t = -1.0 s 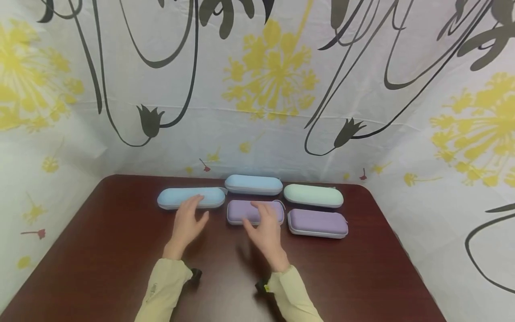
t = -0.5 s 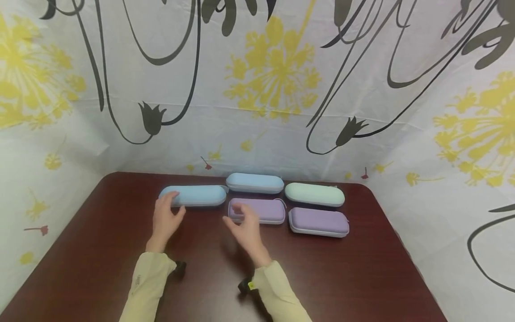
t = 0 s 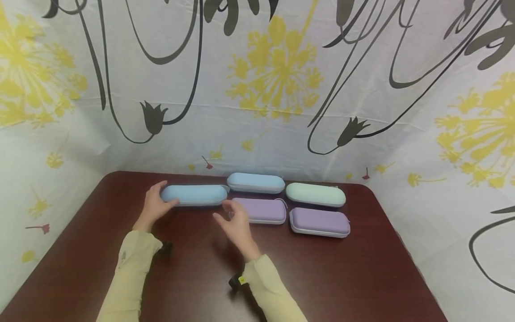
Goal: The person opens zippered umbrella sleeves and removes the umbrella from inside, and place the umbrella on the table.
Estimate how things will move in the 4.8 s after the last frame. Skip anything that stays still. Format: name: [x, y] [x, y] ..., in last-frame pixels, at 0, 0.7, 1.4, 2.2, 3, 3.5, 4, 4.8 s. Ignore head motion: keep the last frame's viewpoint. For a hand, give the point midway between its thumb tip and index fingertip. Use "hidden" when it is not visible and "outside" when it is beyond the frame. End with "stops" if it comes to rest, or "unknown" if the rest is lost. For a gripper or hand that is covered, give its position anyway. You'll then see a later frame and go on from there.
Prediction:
light blue zippered umbrella case: [194, 195] [194, 197] [190, 203] [182, 218] [171, 236] [184, 243] [215, 252] [242, 260]
left hand: [175, 191] [179, 197] [174, 206] [164, 221] [154, 238] [167, 244] [197, 250] [224, 257]
right hand: [223, 209] [219, 200] [221, 201] [217, 210] [204, 233] [217, 242] [245, 251] [280, 248]

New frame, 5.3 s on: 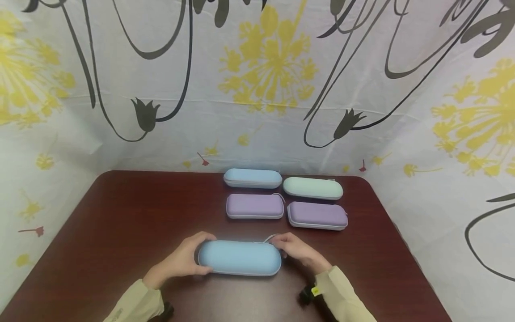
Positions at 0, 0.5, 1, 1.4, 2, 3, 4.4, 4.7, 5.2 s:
left hand: [219, 255] [218, 255] [219, 254] [219, 254] [219, 253] [219, 257] [219, 277] [223, 286] [230, 296]
right hand: [274, 245] [273, 245] [275, 241] [278, 241] [289, 249] [281, 269] [270, 274] [263, 282] [261, 289]

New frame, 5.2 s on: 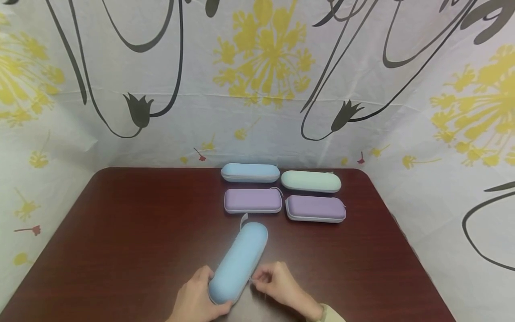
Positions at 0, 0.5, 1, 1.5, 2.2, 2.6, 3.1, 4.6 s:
light blue zippered umbrella case: [239, 263] [241, 264] [239, 264] [241, 266] [242, 268] [242, 268] [245, 267] [251, 257]
left hand: [228, 291] [235, 290] [239, 290] [235, 259] [246, 232] [243, 235] [239, 237] [233, 241]
right hand: [259, 283] [262, 283] [262, 285] [269, 279] [269, 279] [269, 279] [273, 277] [300, 276]

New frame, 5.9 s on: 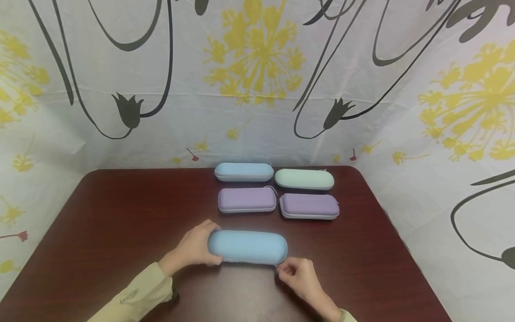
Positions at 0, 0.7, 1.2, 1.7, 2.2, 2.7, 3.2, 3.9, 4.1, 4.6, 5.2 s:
light blue zippered umbrella case: [248, 247] [247, 247] [247, 247] [247, 247] [246, 247] [246, 250] [244, 257] [240, 258] [240, 258] [239, 258] [236, 259]
left hand: [226, 245] [226, 245] [226, 246] [226, 246] [225, 245] [222, 237] [231, 224] [239, 222] [239, 221] [241, 220] [241, 235]
right hand: [283, 273] [264, 274] [249, 272] [246, 269] [279, 240] [281, 256] [271, 285] [257, 292] [257, 292] [260, 282] [266, 268]

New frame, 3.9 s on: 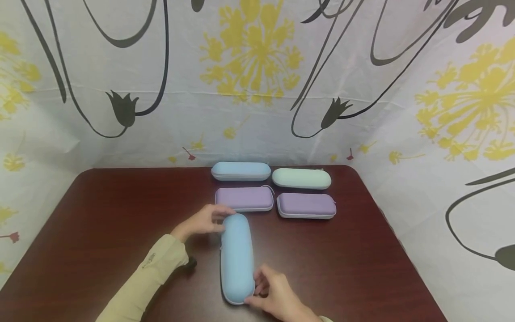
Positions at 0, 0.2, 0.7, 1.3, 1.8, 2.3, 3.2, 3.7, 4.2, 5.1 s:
light blue zippered umbrella case: [237, 258] [237, 258] [236, 258] [233, 259] [234, 257] [231, 257] [232, 257] [231, 258] [210, 261] hidden
folded blue patterned umbrella: hidden hidden hidden hidden [244, 258] [242, 259] [247, 258] [250, 253] [275, 248] [346, 262]
left hand: [236, 221] [236, 221] [238, 219] [238, 235] [231, 235] [224, 238] [228, 238] [226, 241] [201, 244] unknown
right hand: [254, 292] [254, 292] [257, 282] [263, 268] [259, 248] [244, 242] [248, 241] [253, 237] [279, 231] [354, 248]

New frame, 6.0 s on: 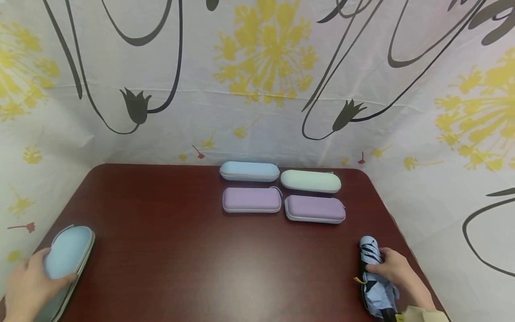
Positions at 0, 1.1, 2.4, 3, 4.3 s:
light blue zippered umbrella case: [63, 269] [42, 271] stops
left hand: [63, 265] [31, 261] [206, 200] [226, 194] [233, 199]
right hand: [379, 259] [354, 235] [289, 209] [280, 199] [274, 198]

